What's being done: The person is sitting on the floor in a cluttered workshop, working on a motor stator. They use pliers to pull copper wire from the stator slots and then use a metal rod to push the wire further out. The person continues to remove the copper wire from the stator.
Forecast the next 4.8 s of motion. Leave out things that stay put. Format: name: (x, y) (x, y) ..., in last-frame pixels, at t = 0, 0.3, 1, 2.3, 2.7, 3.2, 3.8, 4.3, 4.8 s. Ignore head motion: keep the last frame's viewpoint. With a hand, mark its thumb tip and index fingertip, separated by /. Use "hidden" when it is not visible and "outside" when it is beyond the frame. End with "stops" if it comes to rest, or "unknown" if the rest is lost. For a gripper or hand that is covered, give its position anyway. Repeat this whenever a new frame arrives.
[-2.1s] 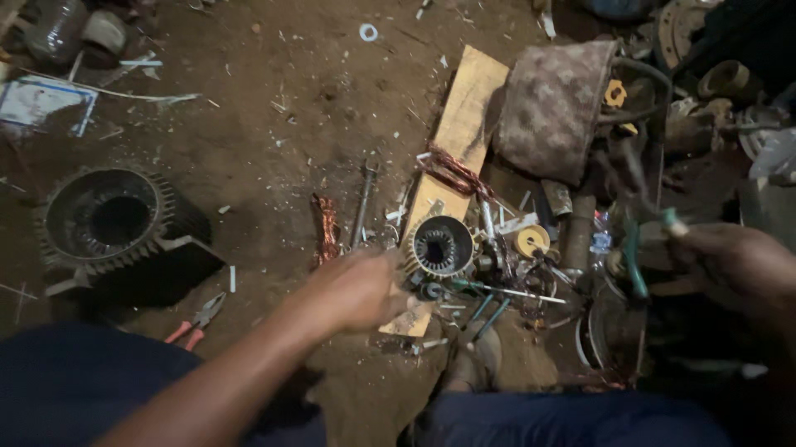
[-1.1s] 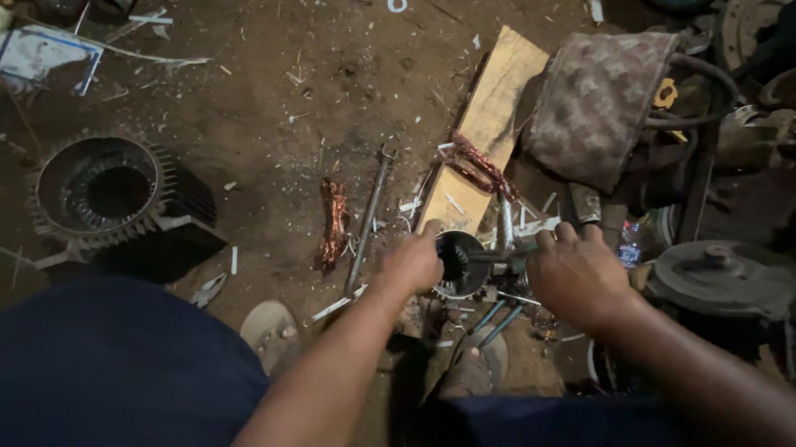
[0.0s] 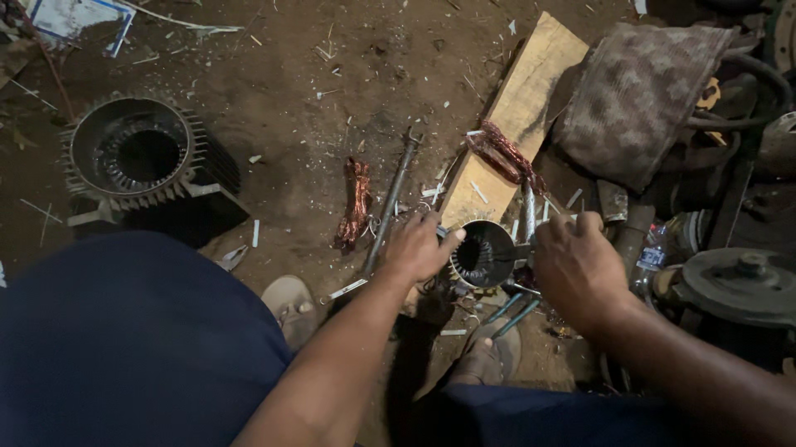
teal-handled pliers: (524, 253) (518, 256) (520, 259) (524, 277) (522, 278) (521, 279) (509, 291) (517, 287) (518, 285)
left hand: (484, 218)/(444, 193) (480, 220)/(442, 198) (485, 218)/(458, 208) (482, 217)/(454, 203) stops
right hand: (555, 277)/(562, 255) (557, 277)/(561, 253) (555, 275)/(563, 274) (545, 305)/(560, 293) (548, 290)/(567, 294) (553, 298)/(572, 296) (546, 326)/(562, 304) (542, 309)/(555, 301) (548, 298)/(558, 305)

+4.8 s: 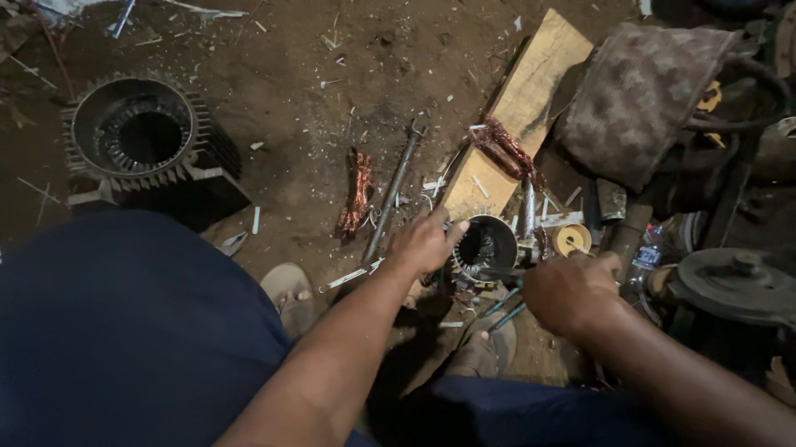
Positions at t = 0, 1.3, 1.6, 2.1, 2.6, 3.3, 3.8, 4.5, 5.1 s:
teal-handled pliers: (515, 277) (528, 279) (617, 223) (617, 217) (647, 248) (575, 378) stops
small motor stator: (484, 248) (487, 252) (486, 247) (490, 250) (496, 248) (489, 247) (489, 246) (505, 265) (505, 265)
small tangle of dark copper wire: hidden hidden hidden hidden hidden (589, 278) (552, 256) (689, 206) (533, 226)
left hand: (480, 211)/(451, 195) (484, 211)/(456, 200) (489, 211)/(459, 197) (487, 233)/(443, 194) (491, 237)/(459, 197) (478, 240)/(449, 204) (483, 237)/(441, 201) (560, 197)/(525, 172) (590, 179)/(591, 169)
right hand: (543, 292)/(552, 299) (553, 289)/(548, 284) (651, 269)/(645, 261) (638, 253)/(627, 237) (672, 273)/(664, 268) (578, 321)/(583, 322) (536, 257)/(563, 251) (697, 199)/(691, 209) (637, 176)/(660, 156)

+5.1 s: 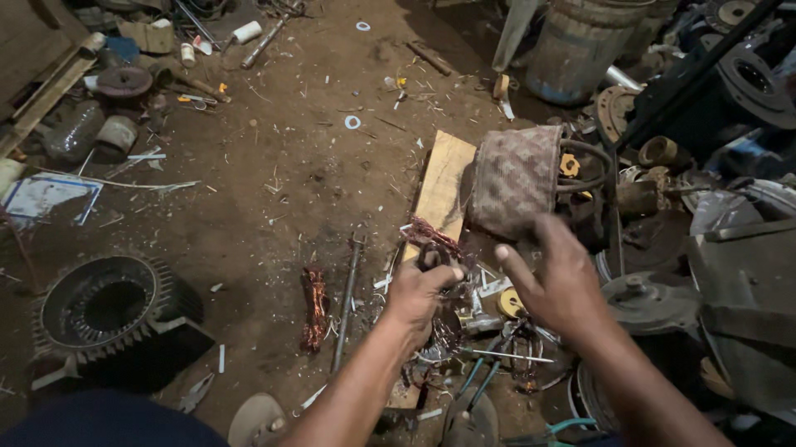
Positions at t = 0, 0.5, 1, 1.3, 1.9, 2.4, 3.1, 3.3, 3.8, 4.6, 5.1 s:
small tangle of dark copper wire: (444, 304) (449, 294) (444, 307) (428, 290) (418, 299) (427, 276) (432, 230) (469, 212) (475, 212) (430, 229) (430, 229)
left hand: (470, 260)/(471, 252) (452, 237)/(466, 247) (447, 244)/(450, 250) (419, 237)/(436, 246) (397, 225)/(410, 249) (421, 232)/(404, 234) (424, 339)/(406, 308) stops
right hand: (502, 250)/(514, 232) (443, 324)/(463, 254) (445, 310)/(454, 274) (431, 307)/(443, 314) (417, 336)/(425, 316) (448, 303)/(446, 285) (446, 239)/(450, 232) (468, 220)/(479, 212) (478, 230)/(488, 226) (530, 275)/(531, 271) (521, 332)/(523, 309)

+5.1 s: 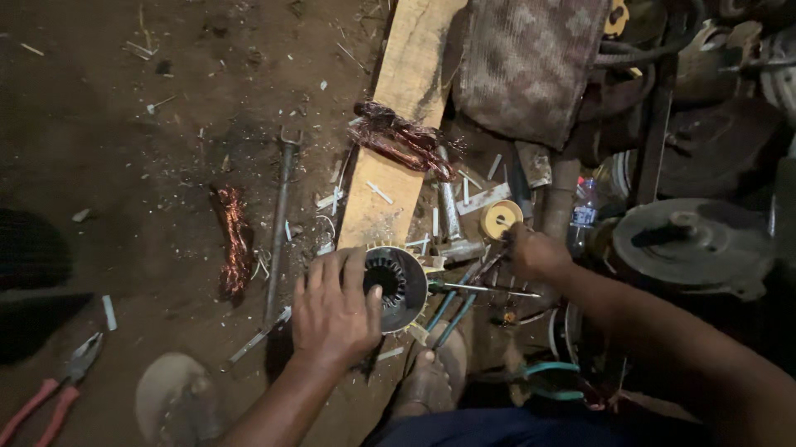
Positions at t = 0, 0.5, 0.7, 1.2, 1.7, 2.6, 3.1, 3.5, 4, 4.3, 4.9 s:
small motor stator: (391, 288) (391, 287) (391, 287) (394, 310) outside stops
large tangle of dark copper wire with white insulation: (504, 273) (508, 267) (503, 263) (582, 160) (487, 223) (468, 374) (560, 205) (483, 233) (401, 233) (384, 231) (359, 228)
left hand: (376, 289)/(358, 247) (375, 288)/(358, 246) (375, 287)/(358, 243) (408, 271)/(363, 222) (398, 183)/(418, 162) (423, 206)/(434, 208) (344, 164)/(393, 200) (256, 168)/(312, 194) (378, 238)/(365, 206) (344, 228)/(376, 181) (332, 200)/(399, 190)
right hand: (508, 253)/(514, 224) (514, 232)/(519, 217) (507, 259)/(510, 240) (588, 162)/(601, 140) (505, 227)/(522, 196) (427, 288)/(426, 268) (554, 128)/(532, 134) (504, 149)/(487, 186) (435, 198)/(409, 201) (421, 208)/(397, 184) (423, 279)/(416, 192)

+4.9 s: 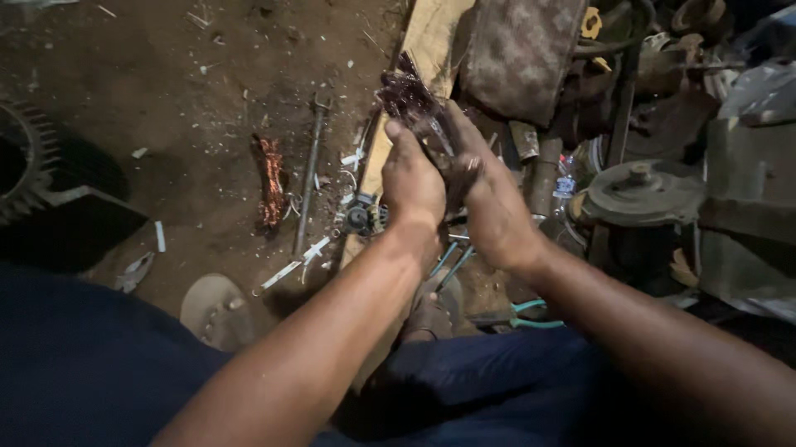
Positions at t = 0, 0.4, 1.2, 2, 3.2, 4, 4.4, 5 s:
large tangle of dark copper wire with white insulation: (420, 114) (450, 108) (396, 129) (376, 155) (403, 101) stops
left hand: (390, 112)/(433, 121) (431, 120)/(473, 128) (417, 86)/(439, 94) (398, 94)/(406, 116) (273, 199)/(252, 120) (289, 243)/(265, 166) (291, 261)/(273, 172) (274, 256)/(262, 171)
right hand: (461, 157)/(456, 101) (477, 114)/(477, 98) (428, 155)/(421, 119) (414, 212)/(413, 182) (459, 190)/(468, 184) (420, 287)/(426, 286) (429, 271)/(431, 274) (425, 266)/(428, 264)

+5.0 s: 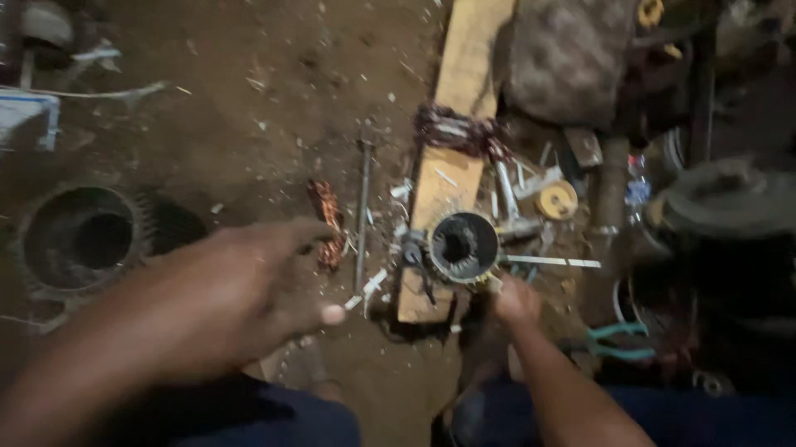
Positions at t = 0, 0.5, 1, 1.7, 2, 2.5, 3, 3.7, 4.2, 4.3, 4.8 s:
long metal wrench: (363, 214) (363, 214) (363, 214) (363, 214) (363, 214) (367, 213) (352, 208) (230, 193) stops
left hand: (336, 318)/(319, 228) (327, 306)/(307, 208) (302, 257)/(276, 185) (305, 267)/(288, 204) (319, 242)/(298, 167) (302, 214)/(293, 147) (291, 224)/(277, 159) (281, 250)/(273, 186) (296, 258)/(295, 187) (302, 256)/(298, 186) (322, 265)/(313, 198)
right hand: (492, 291)/(494, 288) (535, 193)/(546, 184) (482, 167)/(475, 160) (364, 180)/(352, 156) (378, 137)/(379, 137) (348, 257)/(365, 247) (345, 253)/(358, 232) (309, 231)/(330, 187) (337, 194)/(355, 172) (329, 190)/(349, 177) (440, 109)/(450, 95)

